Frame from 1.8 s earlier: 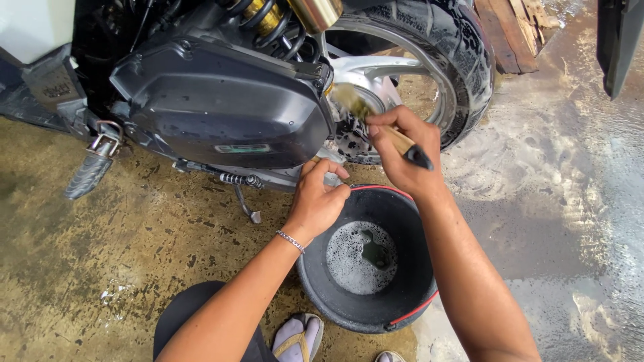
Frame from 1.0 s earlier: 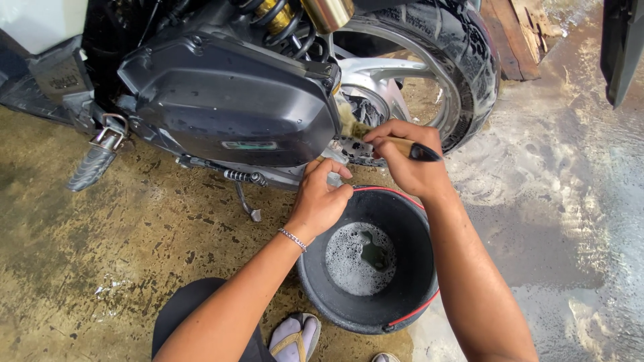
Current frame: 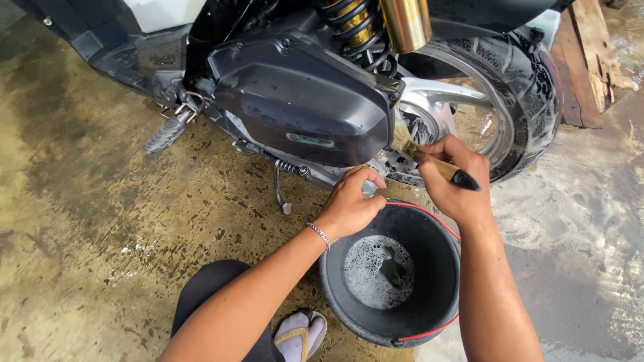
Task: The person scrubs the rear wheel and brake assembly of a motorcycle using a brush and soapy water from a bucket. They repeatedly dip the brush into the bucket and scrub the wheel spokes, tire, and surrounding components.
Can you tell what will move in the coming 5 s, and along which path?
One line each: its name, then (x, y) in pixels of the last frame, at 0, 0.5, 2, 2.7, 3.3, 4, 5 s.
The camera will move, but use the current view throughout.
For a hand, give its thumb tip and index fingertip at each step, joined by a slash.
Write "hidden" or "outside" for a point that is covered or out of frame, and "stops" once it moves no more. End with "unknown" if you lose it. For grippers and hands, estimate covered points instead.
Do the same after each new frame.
wooden paintbrush with black tip: (433, 163) (416, 176) (426, 183) (433, 184) (428, 176) (439, 163) (432, 156)
right hand: (427, 161)/(422, 153) (411, 181)/(403, 174) (424, 191)/(414, 184) (421, 184)/(416, 181) (425, 180)/(417, 174) (427, 161)/(420, 152) (421, 157)/(412, 151)

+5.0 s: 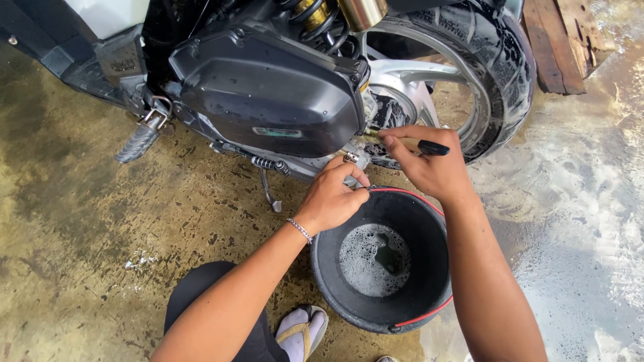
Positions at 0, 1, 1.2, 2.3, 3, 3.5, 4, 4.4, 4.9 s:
wooden paintbrush with black tip: (404, 141) (403, 147) (404, 143) (405, 155) (386, 166) (388, 164) (390, 165) (379, 167) (391, 168)
left hand: (363, 194)/(367, 188) (352, 178)/(344, 155) (355, 179)/(343, 152) (353, 183)/(339, 150) (352, 184)/(343, 154) stops
right hand: (393, 143)/(383, 137) (388, 139)/(381, 145) (387, 134)/(381, 139) (388, 148)/(390, 151) (373, 167)/(365, 161) (380, 172)/(373, 163) (380, 175)/(372, 165) (372, 178)/(369, 170) (384, 178)/(373, 170)

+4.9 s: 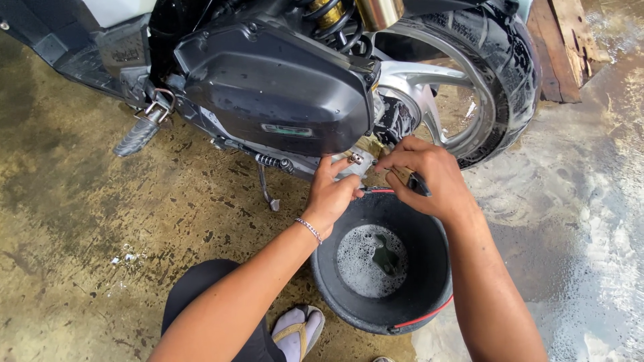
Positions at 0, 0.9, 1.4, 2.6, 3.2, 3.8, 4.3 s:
wooden paintbrush with black tip: (399, 169) (398, 171) (397, 169) (408, 167) (409, 164) (406, 167) (414, 142)
left hand: (356, 183)/(348, 157) (356, 183)/(347, 156) (356, 184)/(347, 158) (353, 182)/(344, 153) (357, 182)/(347, 157) (352, 174)/(356, 150) (360, 159)/(360, 152)
right hand: (391, 179)/(381, 170) (384, 174)/(368, 167) (387, 179)/(376, 170) (400, 174)/(386, 169) (395, 170)/(386, 161) (389, 165)/(395, 157) (399, 146)/(394, 137)

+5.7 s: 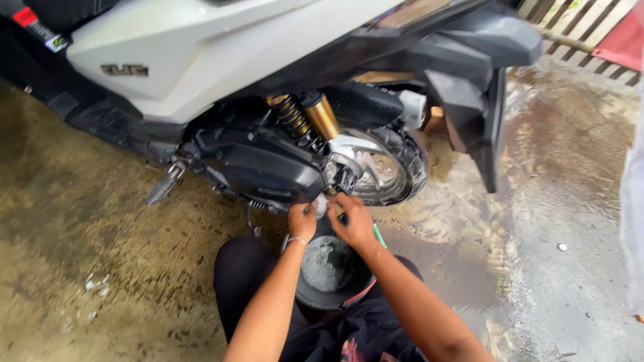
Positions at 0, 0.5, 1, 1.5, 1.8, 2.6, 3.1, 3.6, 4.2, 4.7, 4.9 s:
right hand: (329, 208)/(326, 201) (329, 202)/(328, 197) (336, 207)/(333, 203) (338, 214)/(333, 210) (340, 221)/(335, 217) (338, 223)/(331, 217) (339, 212)/(334, 208) (344, 216)/(338, 212) (339, 210)/(332, 205) (347, 213)/(341, 209) (348, 213)/(344, 211)

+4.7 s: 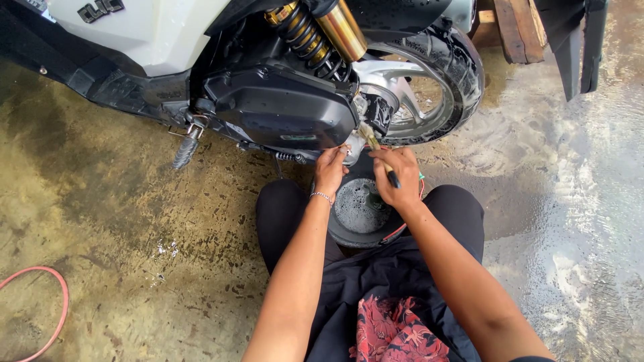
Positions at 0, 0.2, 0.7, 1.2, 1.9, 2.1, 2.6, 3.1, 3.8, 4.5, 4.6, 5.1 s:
right hand: (377, 160)/(369, 156) (378, 159)/(373, 158) (379, 158)/(372, 156) (376, 157)/(369, 153) (372, 156)/(366, 153) (373, 152)/(365, 149) (372, 153)/(363, 147) (380, 154)/(371, 150) (379, 158)/(369, 152) (376, 148)/(367, 143) (374, 150)/(364, 144) (365, 157)/(357, 154)

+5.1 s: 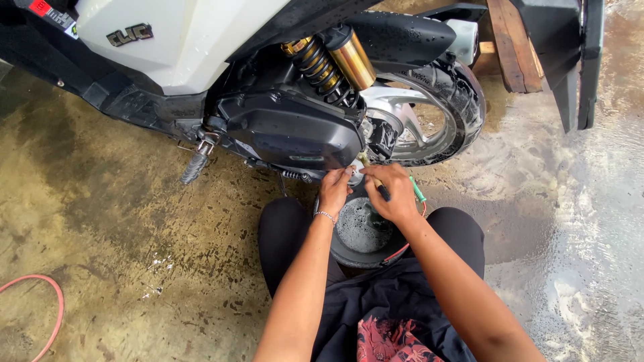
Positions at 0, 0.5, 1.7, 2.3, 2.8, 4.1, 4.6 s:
wooden paintbrush with black tip: (373, 178) (367, 179) (375, 175) (375, 170) (373, 173) (387, 180) (390, 172)
right hand: (367, 178)/(360, 174) (361, 183)/(354, 178) (368, 185)/(367, 181) (369, 177)/(368, 174) (366, 182)/(365, 176) (381, 184)/(374, 179) (389, 174)/(381, 171)

